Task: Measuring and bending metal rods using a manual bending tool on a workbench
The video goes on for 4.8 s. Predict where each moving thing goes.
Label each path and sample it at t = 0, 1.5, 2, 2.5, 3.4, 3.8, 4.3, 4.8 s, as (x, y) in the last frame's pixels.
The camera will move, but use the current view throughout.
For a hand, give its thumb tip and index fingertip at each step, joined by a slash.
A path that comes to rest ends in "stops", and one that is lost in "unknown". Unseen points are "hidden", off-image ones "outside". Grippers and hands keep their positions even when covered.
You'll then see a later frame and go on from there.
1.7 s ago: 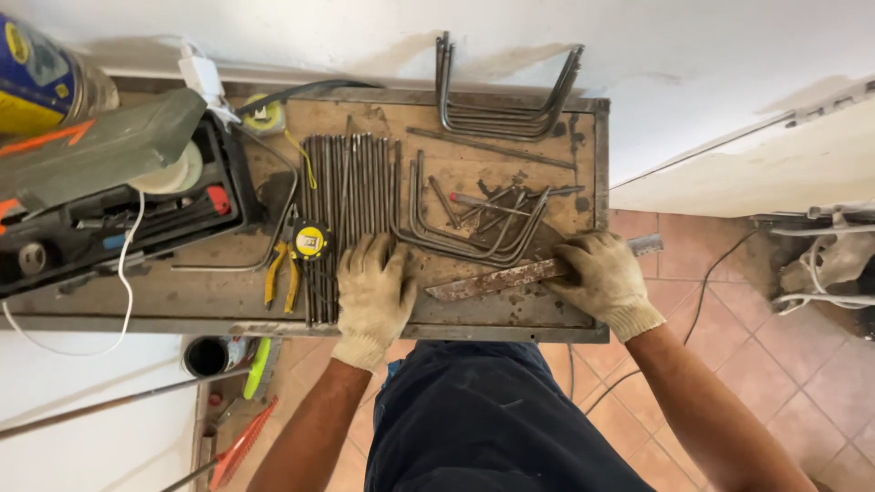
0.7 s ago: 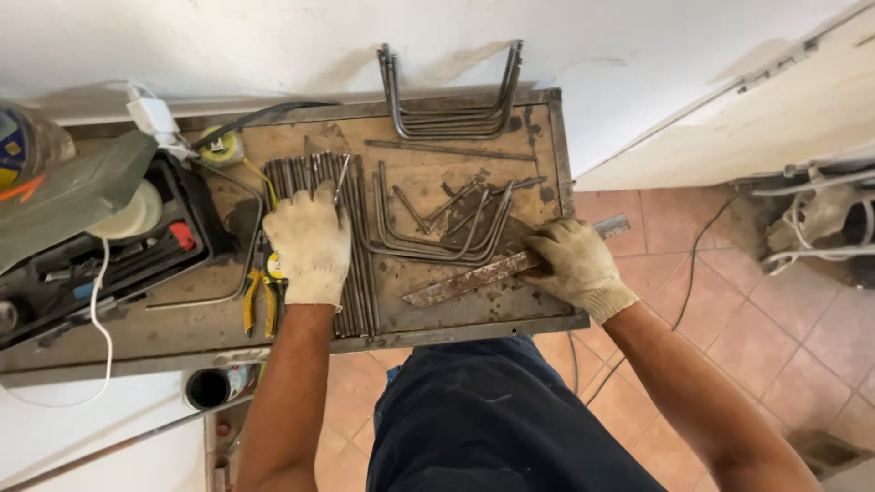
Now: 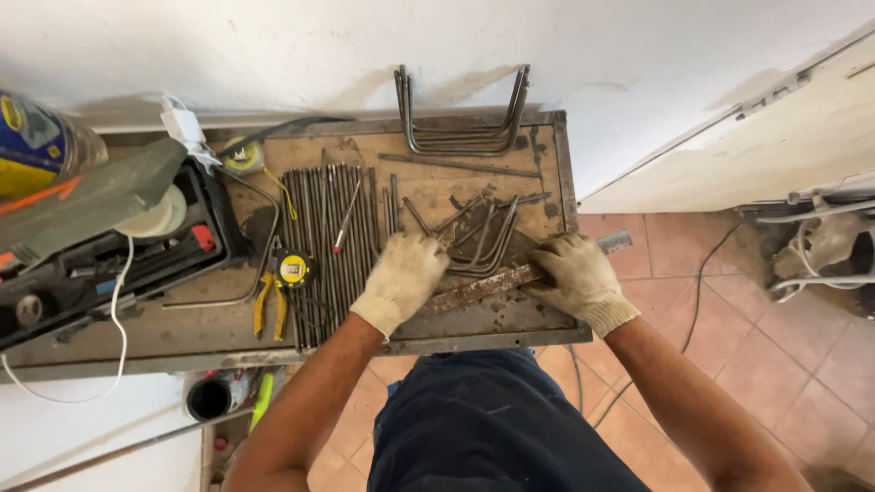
bunch of U-shaped metal rods: (461, 150) (462, 131) stops
bunch of U-shaped metal rods: (462, 134) (462, 116) stops
left hand: (437, 265)/(439, 267) (431, 109)/(413, 100) (416, 109)/(408, 107) (416, 103)/(407, 99) (417, 114)/(409, 115) (414, 107)/(404, 119) (422, 138)/(395, 133) (419, 134)/(402, 133)
right hand: (525, 286)/(529, 253) (489, 116)/(512, 95) (500, 110)/(514, 100) (502, 117)/(523, 98) (493, 131)/(515, 101) (506, 138)/(524, 106) (507, 138)/(525, 108) (504, 137)/(526, 120)

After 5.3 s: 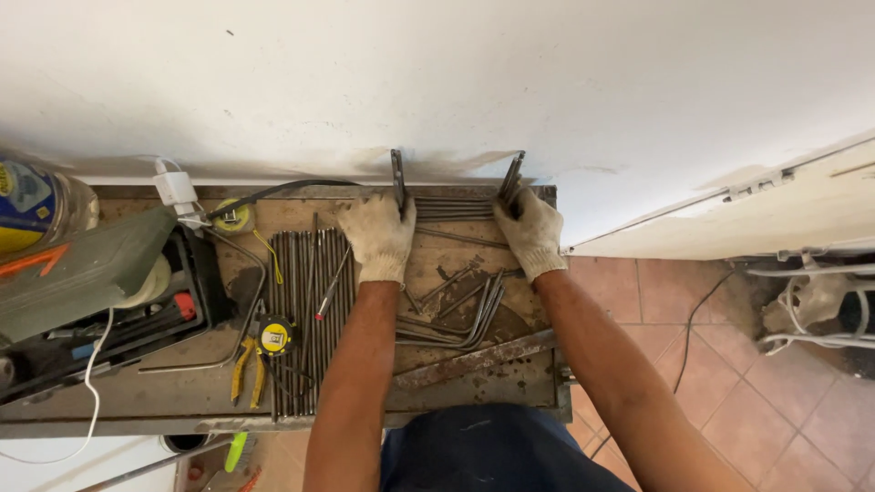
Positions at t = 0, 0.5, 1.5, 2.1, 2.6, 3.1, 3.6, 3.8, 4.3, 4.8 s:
bunch of U-shaped metal rods: (454, 217) (453, 214) (450, 215) (449, 215) (432, 209) (320, 206) (312, 208) stops
left hand: (411, 204)/(395, 216) (408, 206)/(393, 213) (407, 208)/(395, 210) (405, 206)/(392, 212) (389, 207)/(375, 206) (268, 193)/(254, 194) (258, 189)/(249, 189) (256, 188)/(244, 187) (412, 187)/(398, 191) (406, 189)/(394, 203)
right hand: (491, 206)/(514, 208) (492, 206)/(513, 196) (497, 215)/(510, 201) (494, 212)/(512, 201) (482, 207)/(493, 193) (364, 210)/(373, 196) (345, 196)/(354, 185) (363, 230)/(369, 207) (502, 202)/(515, 194) (503, 201)/(512, 191)

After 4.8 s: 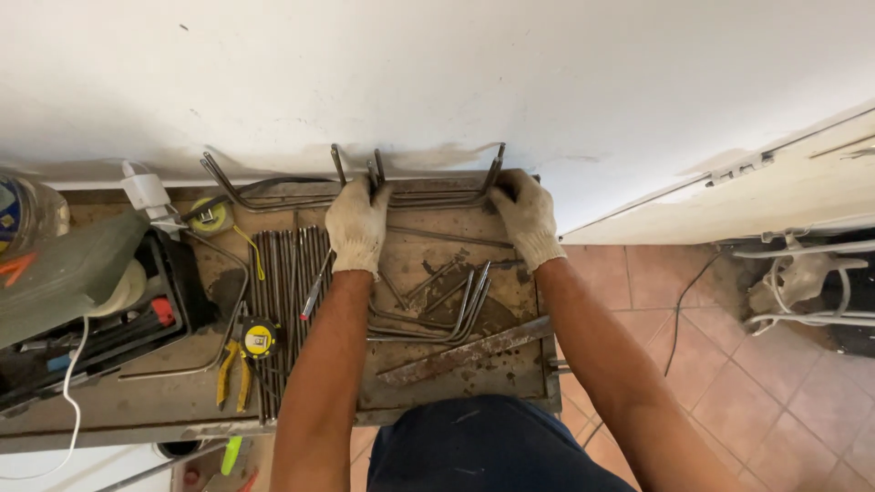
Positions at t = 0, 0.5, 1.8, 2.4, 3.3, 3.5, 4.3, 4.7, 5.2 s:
bunch of U-shaped metal rods: (437, 202) (437, 210) (436, 217) (436, 222) (435, 223) (435, 222) (442, 224) (441, 220) (444, 203)
left hand: (387, 185)/(376, 199) (392, 200)/(382, 209) (380, 216)/(385, 205) (389, 216)/(382, 220) (391, 224)/(383, 206) (392, 220)/(382, 205) (398, 206)/(390, 211) (393, 202)/(387, 212) (397, 182)/(388, 187)
right hand: (487, 194)/(495, 183) (485, 209)/(494, 203) (491, 216)/(500, 203) (487, 218)/(497, 200) (487, 220)/(497, 201) (488, 221)/(497, 202) (496, 224)/(501, 202) (482, 180)/(486, 171) (493, 194)/(500, 173)

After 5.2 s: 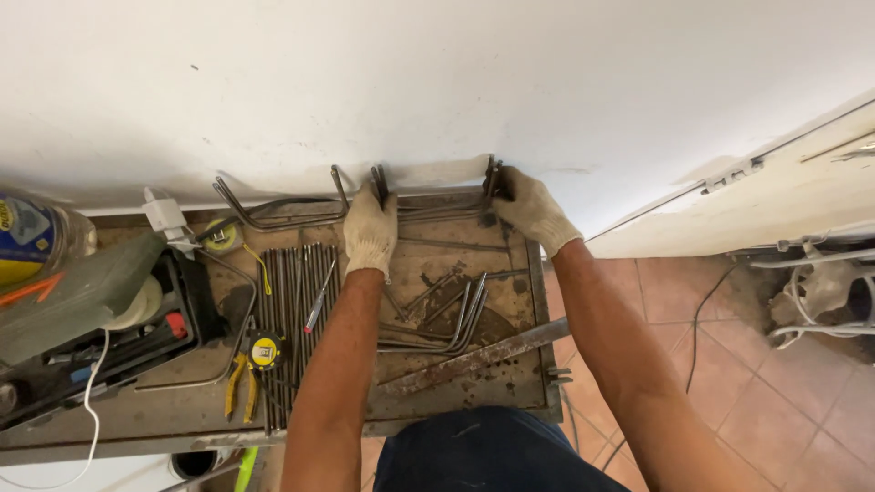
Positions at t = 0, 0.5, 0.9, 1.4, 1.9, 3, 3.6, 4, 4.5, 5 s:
rusty angle iron bar: (485, 355) (485, 355) (485, 355) (485, 355) (485, 355) (485, 355) (485, 355) (485, 355) (485, 348) (560, 332)
single U-shaped metal rod: hidden hidden hidden (426, 329) (439, 319) (572, 384) (573, 384) (569, 381) (556, 373) (564, 377)
left hand: (393, 194)/(384, 198) (391, 232)/(378, 217) (386, 350)/(386, 337) (402, 336)/(400, 336) (426, 332)/(428, 332) (557, 390)/(542, 385) (557, 388)/(540, 387) (555, 387)/(539, 386) (551, 379)/(540, 375) (548, 383)/(538, 378)
right hand: (484, 203)/(492, 182) (501, 257)/(515, 236) (489, 372)/(484, 336) (484, 368)/(482, 336) (546, 383)/(559, 349) (599, 411)/(584, 382) (604, 414)/(588, 384) (592, 396)/(581, 372) (529, 359)/(531, 346) (618, 434)/(615, 373)

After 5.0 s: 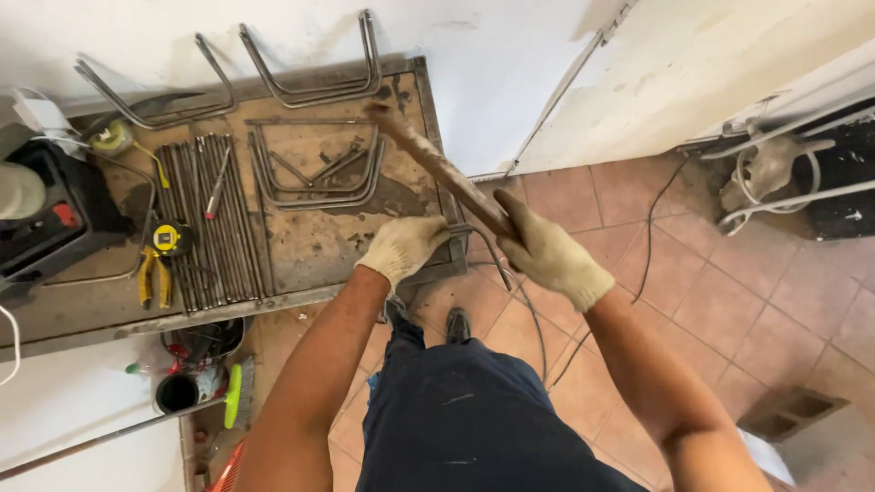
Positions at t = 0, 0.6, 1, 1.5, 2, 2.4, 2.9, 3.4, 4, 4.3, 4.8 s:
rusty angle iron bar: (448, 178) (480, 231) (482, 230) (498, 210) (548, 291) (573, 390) (525, 337) (515, 340) (484, 338) (509, 420) (502, 360)
left hand: (448, 234)/(443, 236) (445, 235)/(442, 236) (443, 235)/(436, 238) (442, 234)/(437, 237) (435, 238)/(428, 238) (412, 237)/(398, 249) (416, 239)/(397, 254) stops
right hand: (493, 250)/(491, 197) (480, 301)/(488, 253) (471, 289)/(482, 267) (474, 288)/(490, 268) (548, 332)/(546, 309) (584, 411)/(584, 425) (534, 345)/(525, 363) (521, 349)/(512, 369) (475, 375)/(486, 368) (500, 429)/(503, 426) (501, 392)/(503, 386)

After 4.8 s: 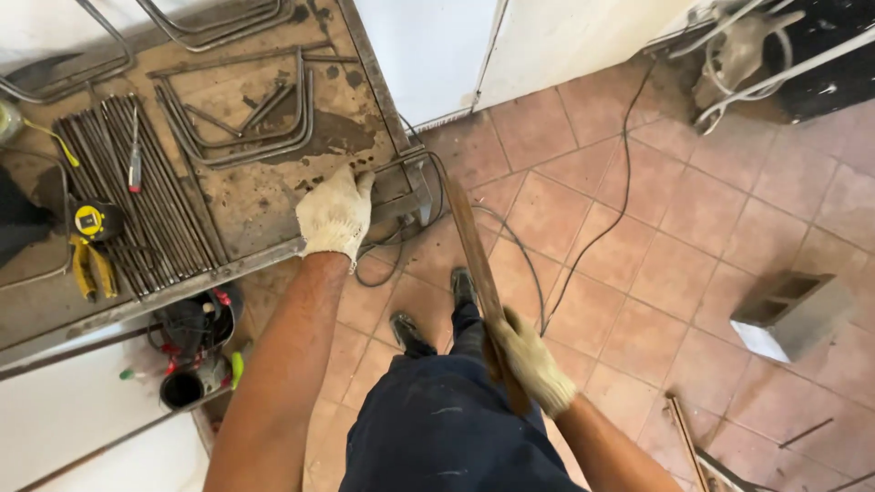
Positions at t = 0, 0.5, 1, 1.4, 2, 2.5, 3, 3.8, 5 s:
rusty angle iron bar: (485, 291) (493, 264) (503, 253) (542, 313) (551, 227) (478, 140) (441, 120) (494, 117) (449, 93)
single U-shaped metal rod: (412, 157) (409, 163) (412, 160) (415, 157) (408, 160) (419, 173) (334, 142) (418, 161) (408, 152)
left hand: (372, 176)/(351, 192) (373, 175)/(353, 196) (374, 176)/(352, 195) (373, 172)/(352, 196) (362, 166)/(362, 175) (409, 166)/(424, 134) (432, 132)/(422, 117) (366, 167)/(372, 161) (372, 160)/(365, 172)
right hand: (484, 318)/(488, 314) (499, 278)/(502, 292) (515, 272)/(514, 285) (554, 334)/(550, 343) (524, 288)/(528, 264) (468, 187)/(477, 175) (446, 187)/(448, 170) (476, 163)/(479, 163) (445, 148)/(454, 127)

